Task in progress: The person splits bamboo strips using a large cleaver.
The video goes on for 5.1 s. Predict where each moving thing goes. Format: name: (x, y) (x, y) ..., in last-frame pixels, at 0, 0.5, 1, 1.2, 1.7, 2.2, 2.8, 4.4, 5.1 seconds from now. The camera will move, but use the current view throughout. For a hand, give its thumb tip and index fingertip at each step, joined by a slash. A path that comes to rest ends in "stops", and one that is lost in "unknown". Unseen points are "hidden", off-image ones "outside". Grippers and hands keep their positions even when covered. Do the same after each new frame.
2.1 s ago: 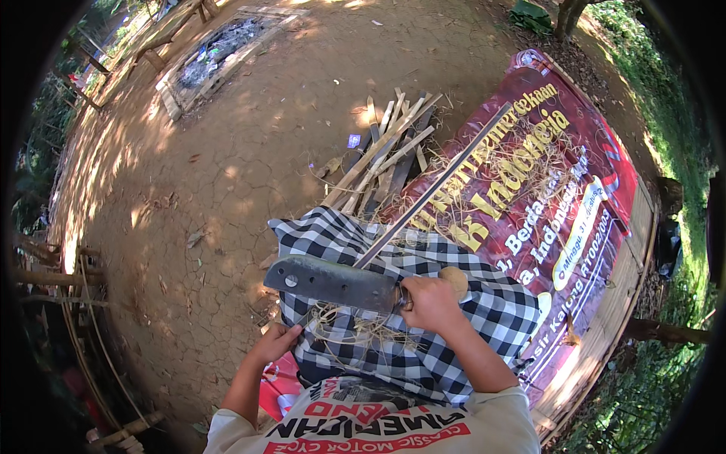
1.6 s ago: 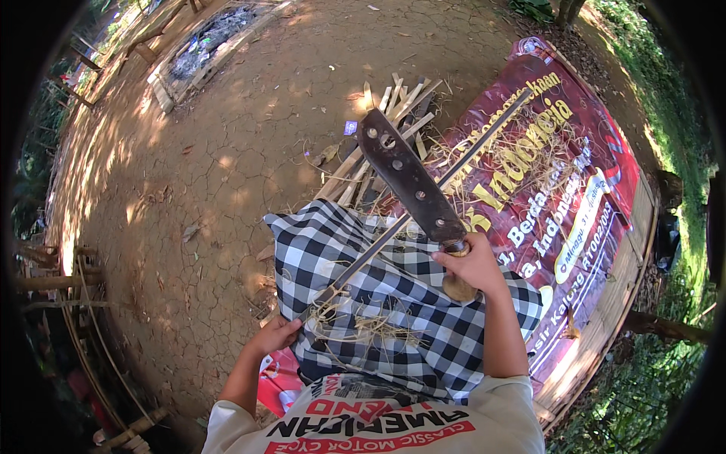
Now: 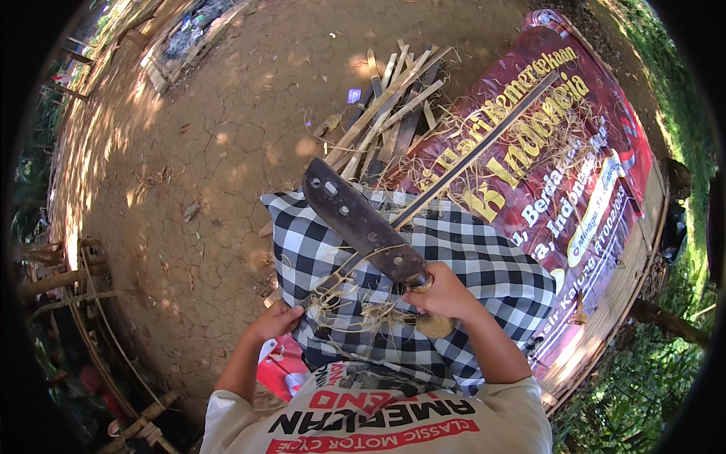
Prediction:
large cleaver with wooden handle: (377, 241) (376, 243) (364, 261) (381, 250) (365, 265) (387, 241) (399, 235) (468, 200) (425, 224)
long thin bamboo strip: (431, 192) (428, 193) (429, 189) (428, 186) (426, 184) (423, 183) (419, 180) (416, 218) (412, 228)
left hand: (301, 304)/(287, 328) (304, 304)/(286, 324) (302, 302)/(287, 321) (302, 302)/(288, 324) (300, 301)/(286, 325) (300, 301)/(284, 326) (297, 305)/(282, 323) (299, 302)/(289, 305) (300, 303)/(288, 306)
right hand: (409, 296)/(414, 287) (400, 307)/(404, 298) (394, 318)/(395, 311) (398, 315)/(398, 306) (395, 324)/(397, 316) (401, 312)/(403, 303) (410, 305)/(414, 295) (467, 267)/(471, 256) (442, 290)/(445, 281)

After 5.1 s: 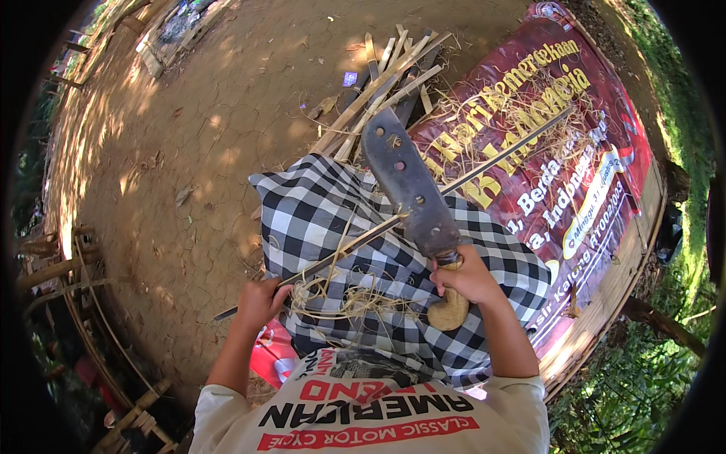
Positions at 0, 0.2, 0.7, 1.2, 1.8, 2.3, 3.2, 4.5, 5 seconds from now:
large cleaver with wooden handle: (420, 208) (444, 194) (396, 222) (399, 220) (392, 232) (371, 248) (515, 224) (358, 235) (370, 231)
long thin bamboo strip: (406, 212) (406, 209) (409, 204) (411, 198) (409, 199) (415, 200) (443, 134) (393, 188) (398, 180)
left hand: (290, 287)/(278, 289) (290, 286)/(279, 290) (291, 287)/(279, 290) (289, 286)/(278, 290) (291, 286)/(281, 290) (290, 286)/(281, 291) (273, 242)/(258, 251) (288, 288)/(281, 285) (286, 290)/(279, 287)
right hand: (436, 276)/(439, 267) (432, 270)/(436, 261) (413, 287)/(417, 277) (407, 293)/(409, 283) (400, 304)/(401, 295) (396, 311)/(396, 304) (478, 294)/(483, 291) (401, 262)/(414, 244) (420, 246)/(431, 235)

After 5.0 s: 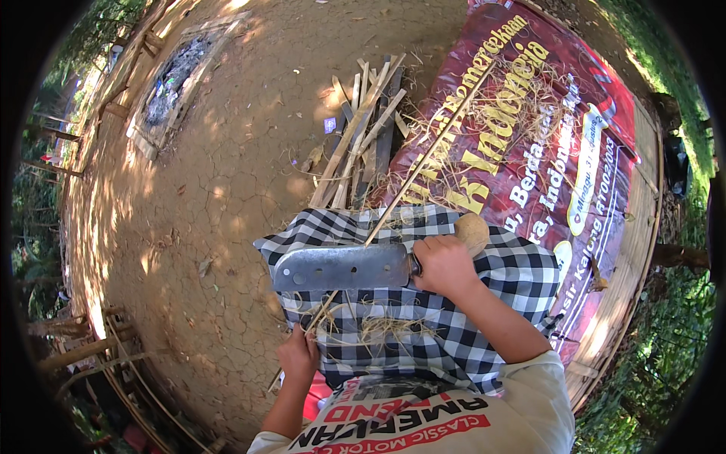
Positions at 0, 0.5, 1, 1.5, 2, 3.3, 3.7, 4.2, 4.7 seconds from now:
large cleaver with wooden handle: (369, 267) (440, 183) (360, 259) (376, 227) (402, 189) (461, 151) (464, 143) (480, 141) (463, 157)
left hand: (310, 334)/(303, 333) (308, 335)/(299, 330) (306, 335)/(303, 330) (308, 331)/(305, 326) (308, 332)/(306, 328) (306, 331)/(302, 327) (300, 338)/(294, 342) (295, 339)/(291, 344) (293, 337)/(286, 344)
right hand: (418, 268)/(425, 256) (468, 218)/(479, 213) (407, 258)/(416, 249) (418, 244)/(429, 237) (441, 217)/(450, 209) (484, 180)/(492, 174) (489, 173)/(498, 168) (501, 176)/(509, 170) (496, 175)/(504, 168)

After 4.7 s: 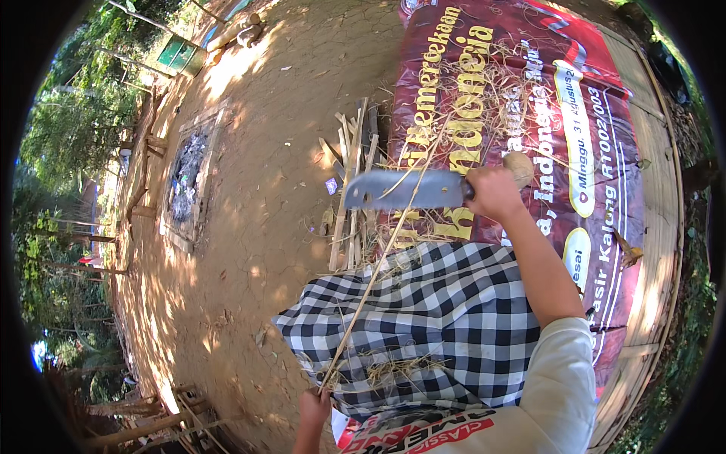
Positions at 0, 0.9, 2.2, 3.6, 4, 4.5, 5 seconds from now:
large cleaver with wooden handle: (431, 190) (520, 131) (357, 332) (344, 326) (359, 238) (375, 234) (379, 272)
long thin bamboo strip: (380, 261) (367, 258) (373, 253) (361, 261) (372, 251) (375, 254) (383, 240)
left hand: (327, 388)/(324, 394) (330, 380)/(327, 390) (344, 380)/(343, 387) stops
right hand: (470, 194)/(477, 183) (514, 161)/(520, 168) (398, 317)/(397, 306) (382, 311)/(381, 301) (400, 275)/(405, 265) (405, 283)/(409, 277) (414, 311)/(415, 301)

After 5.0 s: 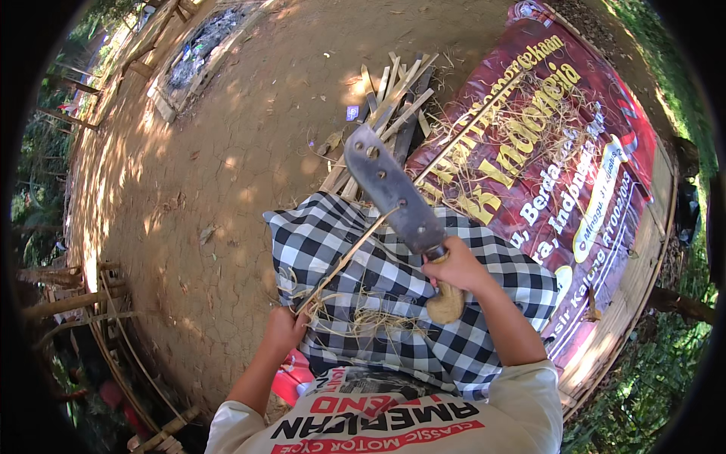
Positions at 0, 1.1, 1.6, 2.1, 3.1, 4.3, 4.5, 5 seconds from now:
large cleaver with wooden handle: (406, 213) (381, 249) (381, 255) (382, 252) (381, 256) (366, 265) (416, 213) (433, 204)
long thin bamboo strip: (411, 185) (409, 194) (408, 197) (406, 194) (398, 192) (393, 198) (383, 210) (385, 194)
left hand: (309, 310)/(298, 323) (309, 311)/(298, 320) (312, 309)/(300, 318) (312, 306)/(299, 316) (318, 308)/(301, 317) (321, 312)/(306, 310) (316, 313)/(301, 318) (303, 320)/(300, 321)
right hand: (426, 268)/(430, 259) (407, 300)/(407, 292) (405, 304)/(407, 293) (407, 303)/(405, 293) (411, 307)/(407, 298) (397, 310)/(397, 303) (426, 276)/(429, 273) (438, 269)/(448, 265)

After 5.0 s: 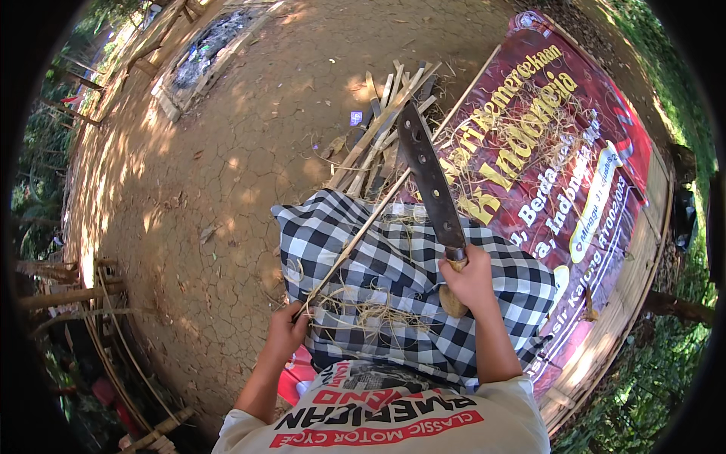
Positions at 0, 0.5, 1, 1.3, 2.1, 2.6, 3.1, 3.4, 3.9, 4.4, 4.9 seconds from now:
large cleaver with wooden handle: (438, 201) (366, 246) (362, 250) (412, 207) (371, 230) (415, 191) (441, 185) (452, 174) (526, 179) (499, 159) (417, 172)
long thin bamboo strip: (391, 193) (394, 211) (377, 210) (375, 215) (382, 211) (378, 217) (380, 222) (381, 219) (384, 214) (393, 201) (399, 195)
left hand: (308, 313)/(305, 314) (309, 308)/(301, 311) (312, 310)/(308, 306) (311, 310)/(308, 303) (305, 305)/(300, 306) (305, 307)/(297, 309) (300, 304)/(292, 307) (293, 310)/(286, 311) (288, 318)/(283, 321) (302, 315)/(298, 319) (313, 305)/(310, 309)
right hand: (442, 262)/(452, 259) (417, 280)/(416, 259) (409, 260)/(413, 250) (452, 228)/(459, 221) (414, 247)/(422, 237) (459, 214)/(462, 207) (470, 219)/(474, 212) (484, 203)/(489, 199) (537, 217)/(541, 217) (500, 216)/(507, 214) (442, 226)/(445, 218)

